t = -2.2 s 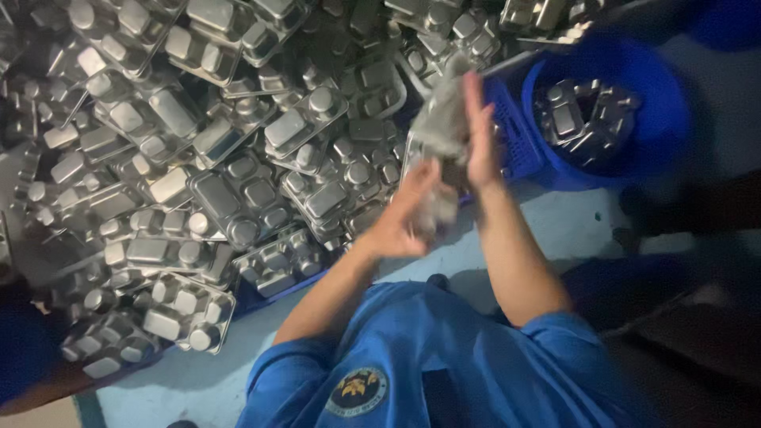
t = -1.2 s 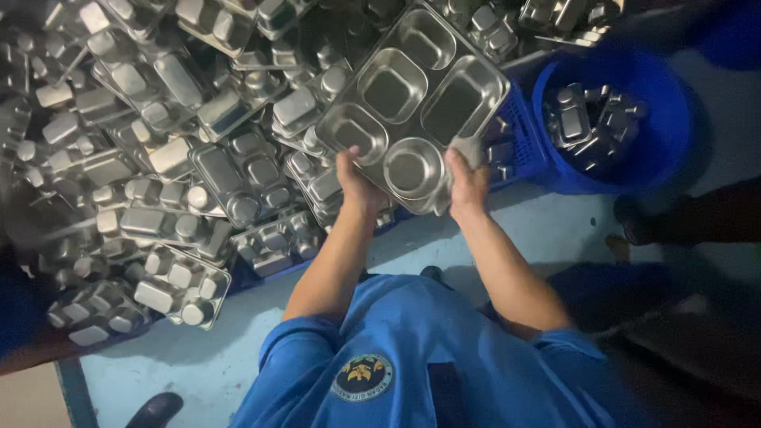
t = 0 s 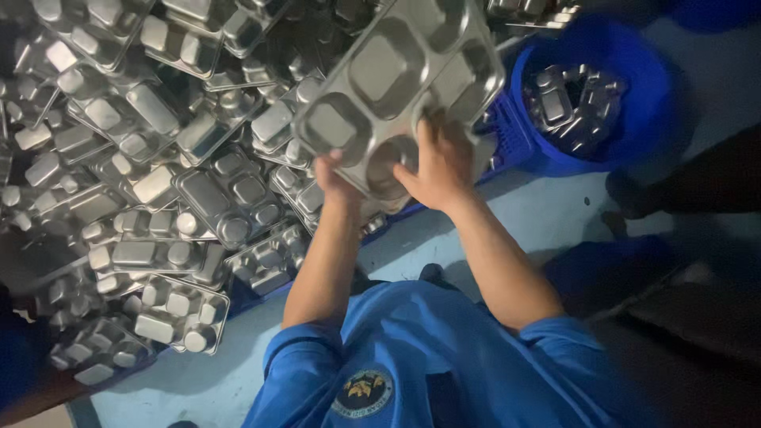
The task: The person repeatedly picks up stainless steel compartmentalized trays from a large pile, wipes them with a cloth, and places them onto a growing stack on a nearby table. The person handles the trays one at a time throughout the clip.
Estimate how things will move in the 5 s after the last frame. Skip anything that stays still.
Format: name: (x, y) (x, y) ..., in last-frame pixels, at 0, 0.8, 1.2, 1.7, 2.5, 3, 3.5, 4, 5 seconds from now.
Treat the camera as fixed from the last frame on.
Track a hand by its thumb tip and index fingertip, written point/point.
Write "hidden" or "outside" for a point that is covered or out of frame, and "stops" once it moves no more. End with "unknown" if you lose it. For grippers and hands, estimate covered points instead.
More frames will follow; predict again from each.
grey wiping cloth: (464, 133) (466, 93) (448, 170) (444, 214) outside outside outside (400, 170) (345, 108)
steel compartment tray: (401, 97) (433, 130) (472, 134) (475, 119) outside outside outside hidden hidden
left hand: (335, 157)/(341, 122) (373, 161)/(363, 144) (437, 182)/(424, 135) (422, 150)/(417, 119) (594, 398)/(624, 385) outside outside (396, 166)/(397, 160) (311, 104)/(295, 107)
right hand: (408, 166)/(431, 116) (441, 135)/(472, 79) (448, 198)/(447, 146) (421, 220)/(435, 180) outside outside outside (451, 216)/(446, 213) (363, 86)/(346, 88)

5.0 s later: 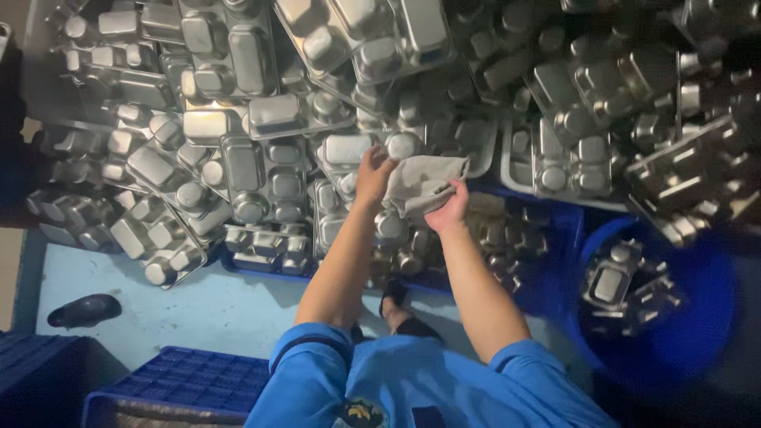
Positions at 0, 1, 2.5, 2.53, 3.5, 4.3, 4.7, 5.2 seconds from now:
grey wiping cloth: (423, 183) (333, 122) (282, 63) (283, 68) (333, 295) (402, 340) (451, 313) (299, 413)
steel compartment tray: (339, 33) (339, 33) outside outside (335, 229) (364, 291) (344, 272) (293, 283)
left hand: (395, 160)/(380, 145) (296, 112)/(288, 105) (230, 63)/(245, 57) (229, 64)/(246, 58) (344, 255)/(361, 221) (311, 337)/(345, 303) (268, 310)/(289, 298) (217, 295)/(257, 273)
right hand: (453, 179)/(438, 166) (354, 112)/(336, 109) (300, 31)/(312, 23) (303, 40)/(314, 32) (349, 331)/(340, 270) (406, 351)/(455, 312) (480, 313)/(478, 262) outside/(298, 407)

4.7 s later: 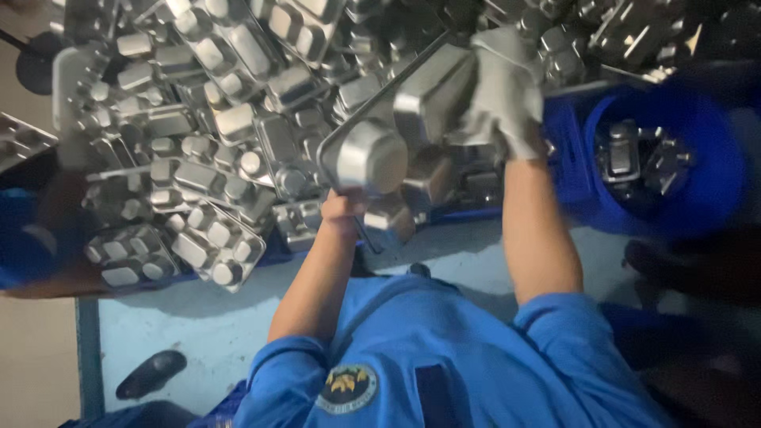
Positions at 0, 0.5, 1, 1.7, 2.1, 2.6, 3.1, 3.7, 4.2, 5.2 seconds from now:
grey wiping cloth: (505, 93) (432, 140) (509, 146) (494, 154) (486, 157) (476, 173) outside outside outside outside
steel compartment tray: (404, 140) (370, 132) (385, 124) (417, 110) (453, 80) (434, 89) (626, 337) outside outside outside
left hand: (350, 207)/(363, 193) (315, 167)/(339, 147) (324, 172)/(351, 148) (410, 216)/(456, 163) (349, 144)/(324, 90) (340, 129)/(363, 109) (514, 198)/(555, 210) outside outside outside
right hand: (528, 60)/(510, 39) (453, 147)/(427, 149) (509, 126)/(518, 106) (487, 121)/(458, 106) (467, 148)/(491, 132) (461, 152)/(492, 133) (549, 395)/outside outside outside outside

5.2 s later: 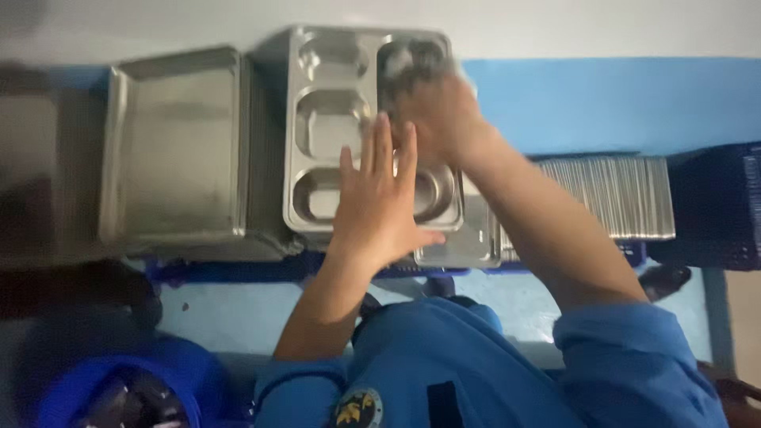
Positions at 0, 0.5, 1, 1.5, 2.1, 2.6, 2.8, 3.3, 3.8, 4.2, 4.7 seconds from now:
grey wiping cloth: (419, 71) (429, 104) (418, 84) (410, 60) (412, 101) (465, 97) (568, 146) (442, 269) (298, 352) outside outside
left hand: (439, 242)/(404, 123) (437, 239)/(413, 117) (440, 238)/(415, 112) (441, 236)/(418, 114) (438, 231)/(394, 116) (431, 238)/(372, 125) (447, 225)/(415, 153) (430, 303)/(415, 281) outside/(247, 420) outside outside
right hand: (398, 138)/(417, 125) (390, 157)/(395, 118) (381, 136)/(406, 118) (377, 125)/(402, 102) (376, 115)/(401, 90) (468, 52)/(448, 65) (627, 114)/(566, 101) (471, 235)/(443, 232) (315, 326)/(304, 320) outside outside

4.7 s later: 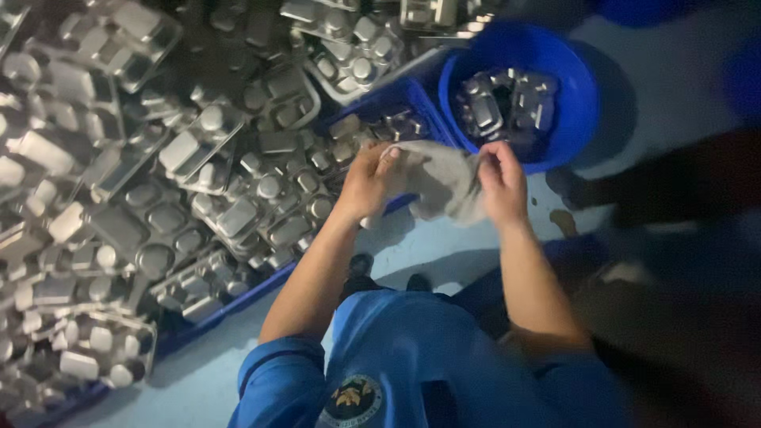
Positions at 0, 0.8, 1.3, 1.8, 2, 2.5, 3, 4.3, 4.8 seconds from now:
grey wiping cloth: (434, 181) (434, 174) (432, 158) (433, 164) (423, 161) (418, 160) (405, 182) (296, 169) (189, 142)
left hand: (398, 151)/(403, 150) (368, 180)/(369, 164) (362, 165)/(362, 161) (357, 165)/(359, 159) (354, 167)/(352, 160) (348, 170)/(352, 157) (351, 181)/(347, 175) (262, 180)/(258, 169) (159, 148)/(151, 146)
right hand: (474, 164)/(477, 152) (480, 152)/(495, 129) (500, 124)/(494, 105) (493, 110)/(488, 108) (473, 139)/(483, 110) (477, 121)/(474, 117) (466, 141)/(474, 142) (305, 157)/(297, 161) (190, 125)/(183, 133)

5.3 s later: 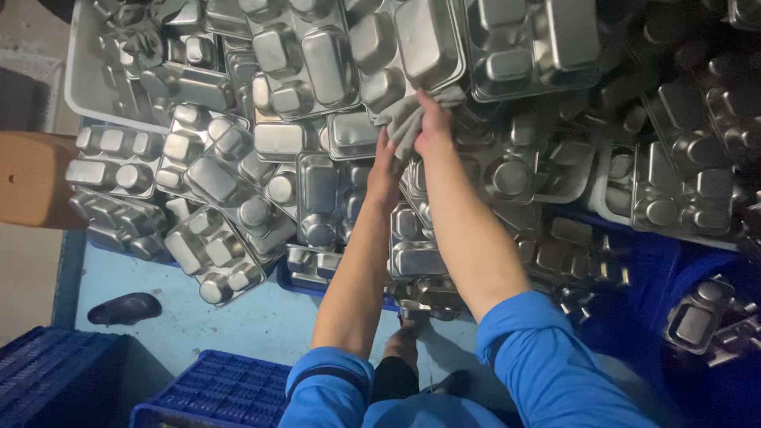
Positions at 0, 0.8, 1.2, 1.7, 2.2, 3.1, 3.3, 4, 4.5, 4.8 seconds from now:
grey wiping cloth: (410, 117) (593, 243) (673, 332) outside outside outside outside outside outside outside
steel compartment tray: (404, 50) (523, 214) (660, 326) outside outside outside outside outside (643, 382) (642, 396)
left hand: (390, 141)/(386, 127) (424, 140)/(442, 146) (597, 372)/(614, 358) outside/(591, 393) outside outside outside outside (582, 427)/(590, 403) outside/(584, 405)
right hand: (422, 91)/(419, 89) (617, 217)/(602, 198) (692, 342)/(662, 301) outside outside outside outside outside outside outside

